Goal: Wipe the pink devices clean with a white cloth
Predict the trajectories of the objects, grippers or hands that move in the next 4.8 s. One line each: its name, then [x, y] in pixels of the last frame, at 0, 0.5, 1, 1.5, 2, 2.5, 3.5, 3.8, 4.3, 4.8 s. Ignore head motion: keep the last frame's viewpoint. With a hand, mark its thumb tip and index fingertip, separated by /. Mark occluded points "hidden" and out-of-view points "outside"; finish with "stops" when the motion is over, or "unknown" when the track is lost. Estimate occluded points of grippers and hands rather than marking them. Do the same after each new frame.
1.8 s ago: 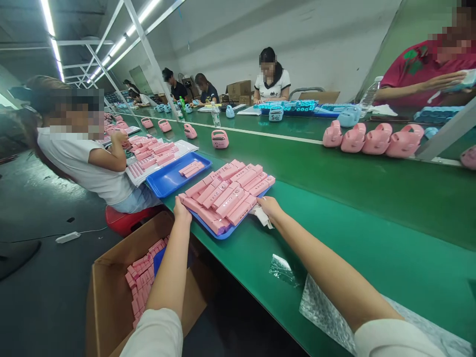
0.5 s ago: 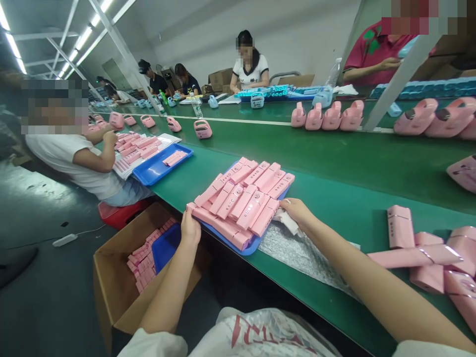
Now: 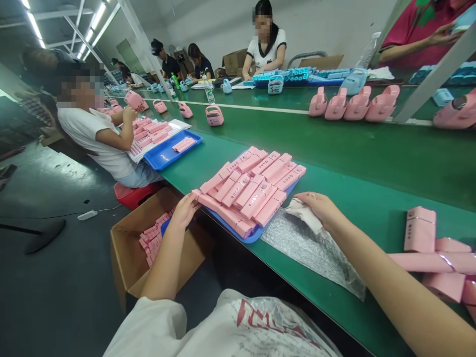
white cloth: [305, 214] [296, 210] [286, 204] [272, 197] [355, 264] [403, 251] [392, 225] [391, 230] [344, 232] [399, 232]
pink device with silver band: [216, 179] [216, 179] [210, 179] [248, 189] [329, 232] [347, 242] [329, 231] [335, 235] [325, 243] [340, 240]
left hand: [198, 191]/[195, 194] [203, 188]/[203, 192] [199, 189]/[200, 190] [181, 191]/[180, 188] [334, 257]/[339, 245] [357, 261]/[352, 250] [318, 217]/[349, 234] [333, 228]/[350, 237] [307, 214]/[339, 241] [329, 225]/[340, 260]
right hand: [295, 198]/[293, 199] [239, 176]/[236, 178] [213, 177]/[212, 179] [266, 185]/[249, 179] [356, 247]/[333, 226] [432, 228]/[407, 219] [415, 240]/[388, 215] [404, 232]/[388, 223] [340, 251]/[326, 237] [410, 238]/[390, 221]

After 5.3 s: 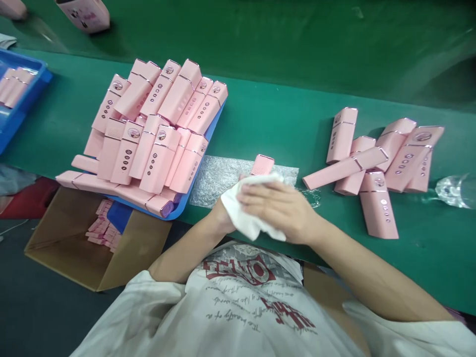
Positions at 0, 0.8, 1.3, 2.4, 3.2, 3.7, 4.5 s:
white cloth: [251, 206] [247, 214] [292, 183] hidden hidden [433, 132] [313, 173]
pink device with silver band: hidden hidden [242, 185] hidden [424, 221] stops
pink device with silver band: [82, 182] [82, 182] [82, 182] [103, 191] [64, 200] [49, 232] [265, 178]
right hand: [265, 212]/[245, 203] [265, 217]/[243, 203] [285, 191]/[267, 179] unknown

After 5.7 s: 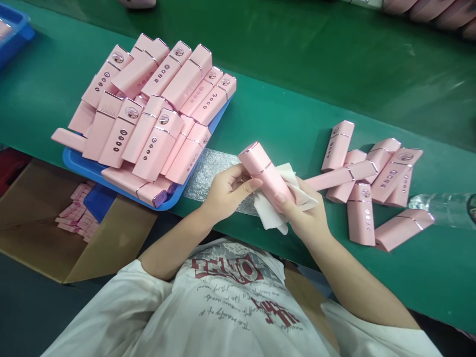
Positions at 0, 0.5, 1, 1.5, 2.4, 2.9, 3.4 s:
white cloth: [281, 201] [290, 195] [295, 190] [293, 189] [304, 185] [313, 184] [293, 190]
pink device with silver band: [266, 177] [274, 174] [278, 170] [268, 177] [280, 172] [286, 169] [271, 176]
left hand: [264, 180]/[259, 181] [255, 176]/[260, 183] [241, 182]/[231, 195] [269, 189]/[260, 196] [249, 188]/[237, 207] [273, 209]/[268, 209] [261, 178]/[260, 190]
right hand: [272, 194]/[268, 178] [276, 191]/[276, 173] [279, 186]/[281, 167] [270, 197]/[279, 171] [279, 190]/[290, 164] [283, 190]/[297, 161] [270, 194]/[281, 170]

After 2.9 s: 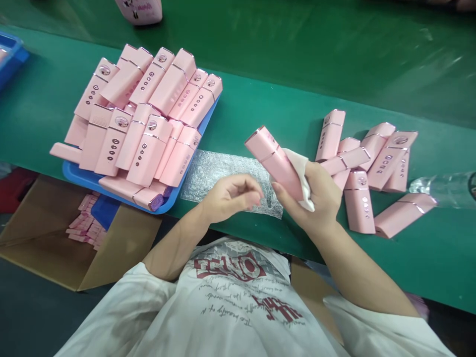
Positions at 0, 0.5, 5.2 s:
white cloth: [300, 177] [282, 184] [295, 159]
pink device with silver band: [274, 164] [260, 173] [243, 174]
left hand: [261, 204]/[259, 205] [250, 175]/[251, 187] [240, 161]/[270, 164]
right hand: [274, 185]/[283, 155] [261, 191]/[268, 166] [307, 159]/[284, 159]

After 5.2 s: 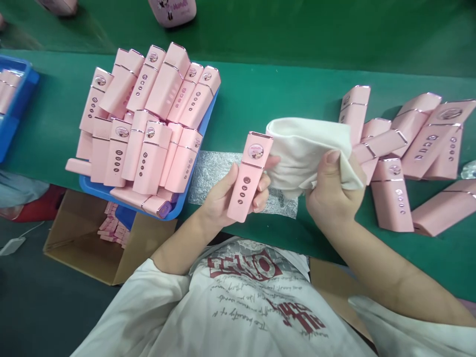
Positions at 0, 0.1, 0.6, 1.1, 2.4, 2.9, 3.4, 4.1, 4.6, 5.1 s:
white cloth: [309, 154] [307, 156] [301, 203] [336, 177] [251, 201] [331, 148] [297, 157] [270, 169] [341, 146] [330, 152]
pink device with silver band: [248, 177] [247, 178] [254, 195] [244, 185] [256, 176] [254, 183] [252, 179] [255, 196] [260, 173] [261, 173]
left hand: [243, 163]/[279, 162] [243, 159]/[281, 164] [223, 153]/[290, 201] [217, 148]/[287, 169] [212, 153]/[273, 168] [248, 160]/[272, 174] [251, 172]/[260, 166] [279, 209]/[277, 177] [273, 203]/[263, 148] [268, 201]/[262, 153]
right hand: [323, 154]/[295, 154] [325, 151]/[325, 122] [275, 187]/[269, 182] [327, 146]/[324, 159] [263, 210]/[240, 208] [353, 139]/[338, 132] [299, 174]/[287, 157] [271, 194]/[248, 181] [368, 141]/[362, 122] [345, 142]/[338, 125]

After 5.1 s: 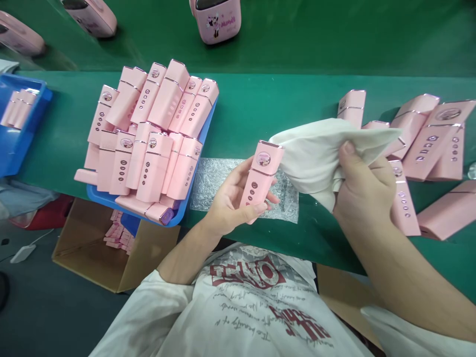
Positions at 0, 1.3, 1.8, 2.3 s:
white cloth: [327, 157] [255, 191] [303, 158] [251, 209]
right hand: [341, 147]/[334, 131] [271, 206]/[246, 197] [306, 179]/[288, 161] [266, 205]/[244, 195]

